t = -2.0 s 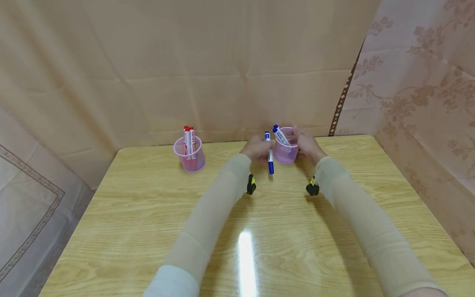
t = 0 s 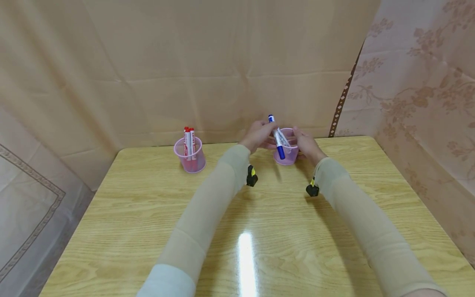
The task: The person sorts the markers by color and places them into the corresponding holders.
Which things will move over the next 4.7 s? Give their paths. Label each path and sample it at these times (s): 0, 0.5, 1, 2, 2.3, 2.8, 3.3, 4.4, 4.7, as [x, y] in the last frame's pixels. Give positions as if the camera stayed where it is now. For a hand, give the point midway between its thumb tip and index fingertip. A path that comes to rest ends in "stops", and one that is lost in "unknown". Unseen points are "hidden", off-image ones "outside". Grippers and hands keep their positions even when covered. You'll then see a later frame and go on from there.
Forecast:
blue-capped white marker: [277, 137] [278, 132] [278, 128] [281, 127] [282, 130] [283, 132] [285, 134] [287, 140] [288, 140]
left hand: [279, 128] [278, 122] [276, 117] [279, 115] [283, 117] [285, 120] [287, 121] [290, 127] [290, 127]

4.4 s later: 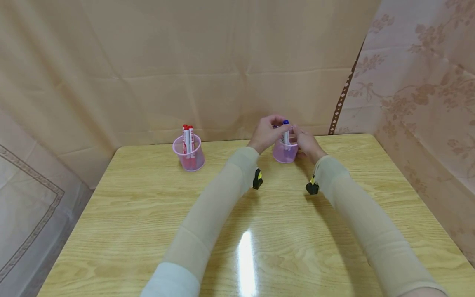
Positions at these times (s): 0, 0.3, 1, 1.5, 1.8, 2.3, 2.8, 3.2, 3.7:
left hand: [290, 124] [290, 124] [289, 128] [285, 128] [282, 129] [282, 130] [281, 131] [278, 128] [275, 130]

